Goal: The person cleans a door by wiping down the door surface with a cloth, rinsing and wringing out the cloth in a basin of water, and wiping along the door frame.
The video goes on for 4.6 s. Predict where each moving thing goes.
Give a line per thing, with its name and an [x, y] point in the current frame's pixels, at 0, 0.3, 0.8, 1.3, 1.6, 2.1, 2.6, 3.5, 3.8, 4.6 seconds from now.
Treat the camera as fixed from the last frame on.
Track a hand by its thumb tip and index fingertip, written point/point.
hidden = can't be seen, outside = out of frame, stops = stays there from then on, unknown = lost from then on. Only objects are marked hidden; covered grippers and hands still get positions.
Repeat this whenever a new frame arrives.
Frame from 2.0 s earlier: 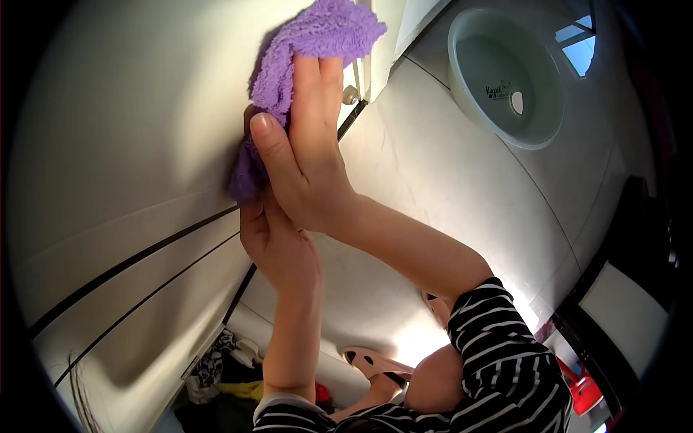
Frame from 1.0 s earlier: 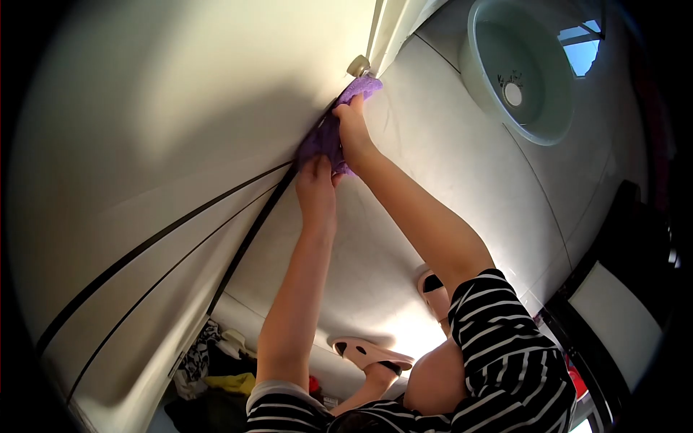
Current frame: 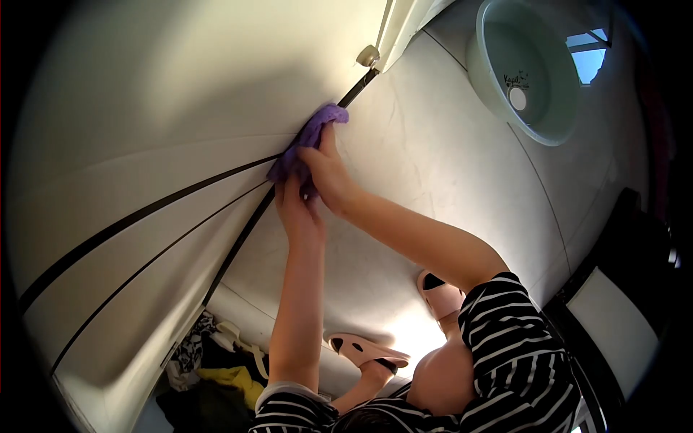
purple cleaning cloth: [303, 144] [282, 193] [291, 137] [279, 189] [199, 216] [250, 198] [226, 231] [215, 260] [248, 226] [229, 296]
left hand: [296, 172]/[291, 160] [250, 264]/[231, 233] [265, 180]/[259, 166] [289, 223]/[259, 193] [180, 275]/[168, 243] [240, 226]/[238, 207] [215, 254]/[216, 236] [203, 277]/[206, 260] [235, 242]/[240, 234] [218, 312]/[221, 301]
right hand: [304, 147]/[313, 123] [272, 220]/[302, 143] [321, 110]/[320, 86] [294, 176]/[281, 156] [202, 219]/[202, 186] [254, 205]/[258, 186] [230, 233]/[235, 217] [210, 259]/[216, 243] [246, 225]/[256, 208] [235, 292]/[236, 282]

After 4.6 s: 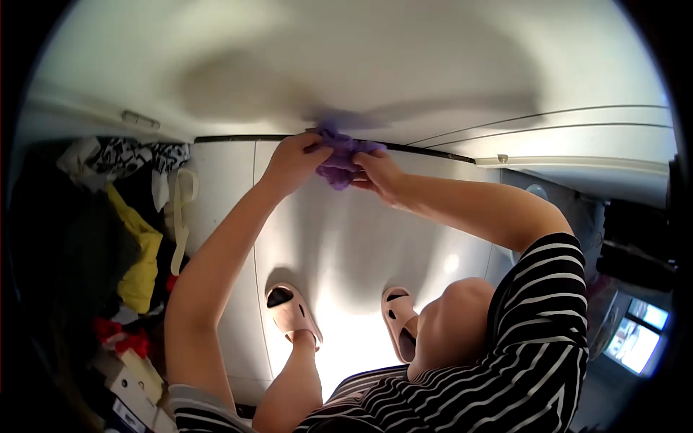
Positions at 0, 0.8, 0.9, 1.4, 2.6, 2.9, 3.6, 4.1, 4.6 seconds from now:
purple cleaning cloth: [341, 155] [294, 117] [295, 121] [335, 139] [396, 150] [420, 146] [437, 149] [426, 157] [449, 149]
left hand: [328, 150]/[323, 149] [272, 121]/[274, 118] [276, 118]/[275, 114] [329, 140]/[307, 134] [385, 147]/[365, 142] [411, 145]/[407, 139] [433, 143]/[435, 138] [418, 148]/[416, 140] [446, 152]/[442, 140]
right hand: [351, 158]/[347, 155] [319, 114]/[316, 109] [317, 117]/[314, 111] [359, 140]/[357, 129] [415, 146]/[410, 141] [435, 145]/[429, 137] [457, 144]/[449, 136] [441, 147]/[433, 138] [468, 153]/[462, 143]

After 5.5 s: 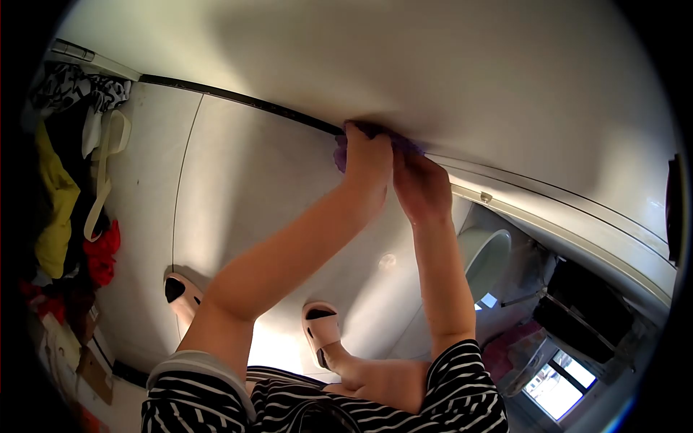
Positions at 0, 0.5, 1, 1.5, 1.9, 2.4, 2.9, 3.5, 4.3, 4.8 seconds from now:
purple cleaning cloth: [390, 137] [354, 117] [276, 103] [247, 75] [191, 77] [91, 45] [155, 70] [288, 108] [274, 85] [316, 119]
left hand: [381, 139]/[373, 116] [346, 125]/[328, 100] [266, 103]/[250, 89] [252, 92]/[221, 60] [191, 80]/[182, 73] [102, 48]/[86, 44] [156, 76]/[150, 66] [294, 114]/[262, 100] [268, 90]/[256, 82] [319, 123]/[299, 107]
right hand: [409, 150]/[401, 132] [384, 135]/[372, 111] [276, 103]/[270, 93] [292, 92]/[264, 82] [211, 80]/[209, 72] [100, 50]/[105, 44] [166, 72]/[164, 59] [318, 113]/[310, 100] [313, 93]/[301, 77] [339, 122]/[335, 110]

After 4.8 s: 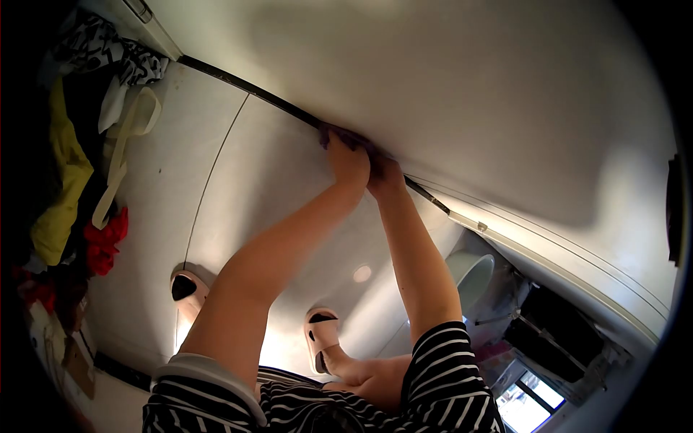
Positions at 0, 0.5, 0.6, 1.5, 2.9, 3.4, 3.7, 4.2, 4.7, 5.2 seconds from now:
purple cleaning cloth: [352, 140] [408, 158] [431, 166] hidden hidden hidden [581, 420] [532, 371] [475, 291] [459, 279]
left hand: [358, 145]/[339, 126] [413, 167]/[395, 144] [439, 176]/[418, 150] unknown
right hand: [372, 146]/[368, 134] [433, 177]/[427, 163] [457, 187]/[449, 173] unknown

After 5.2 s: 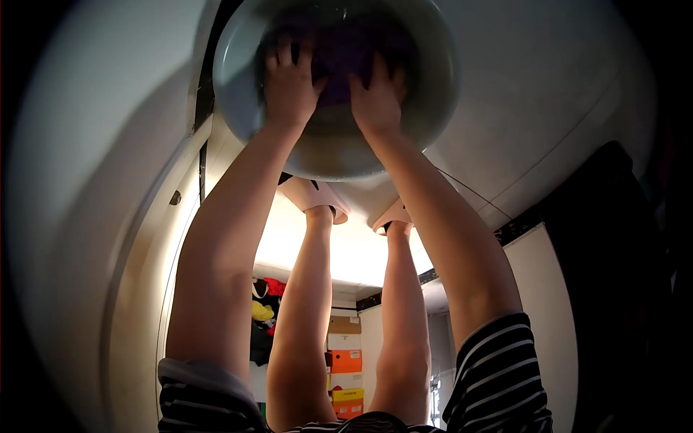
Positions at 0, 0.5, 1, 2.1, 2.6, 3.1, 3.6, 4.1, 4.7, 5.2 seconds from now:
purple cleaning cloth: [338, 63] [346, 92] [344, 70] [343, 76] [336, 63] [356, 89] [344, 92] [335, 74] [344, 77] [339, 136]
left hand: [319, 75]/[311, 35] [375, 131]/[361, 119] [328, 78]/[324, 50] [304, 62]/[295, 39] [334, 73]/[335, 36] [369, 90]/[358, 75] [297, 60]/[286, 55] [336, 66]/[330, 34] [337, 117]/[328, 107] [315, 97]/[322, 88]
right hand: [349, 74]/[380, 50] [355, 55]/[333, 71] [383, 81]/[401, 61] [381, 80]/[395, 68] [345, 65]/[361, 39] [374, 57]/[348, 62] [397, 83]/[409, 77] [345, 72]/[356, 46] [353, 95]/[376, 85] [356, 131]/[339, 115]

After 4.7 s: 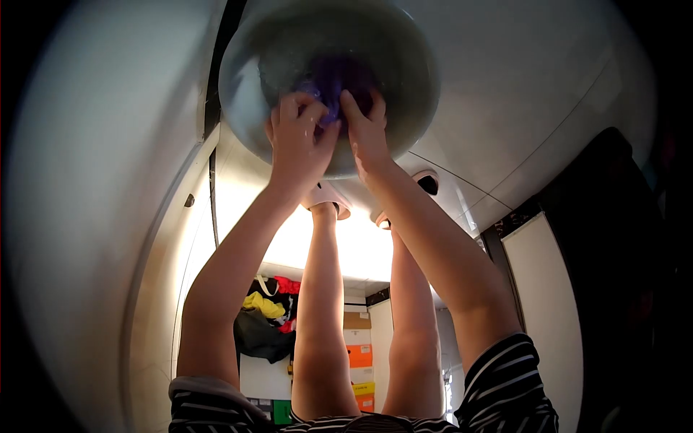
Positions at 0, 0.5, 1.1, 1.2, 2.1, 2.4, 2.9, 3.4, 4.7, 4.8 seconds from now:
purple cleaning cloth: [334, 87] [332, 138] [325, 146] [323, 159] [351, 248] outside hidden hidden hidden hidden
left hand: [330, 122]/[321, 114] [310, 105]/[317, 97] [344, 158]/[334, 154] [338, 148]/[332, 147] [316, 277]/[307, 221] outside/[355, 432] unknown
right hand: [344, 101]/[366, 89] [347, 133]/[333, 119] [303, 116]/[304, 127] [306, 115]/[300, 123] [391, 265]/[349, 219] outside unknown

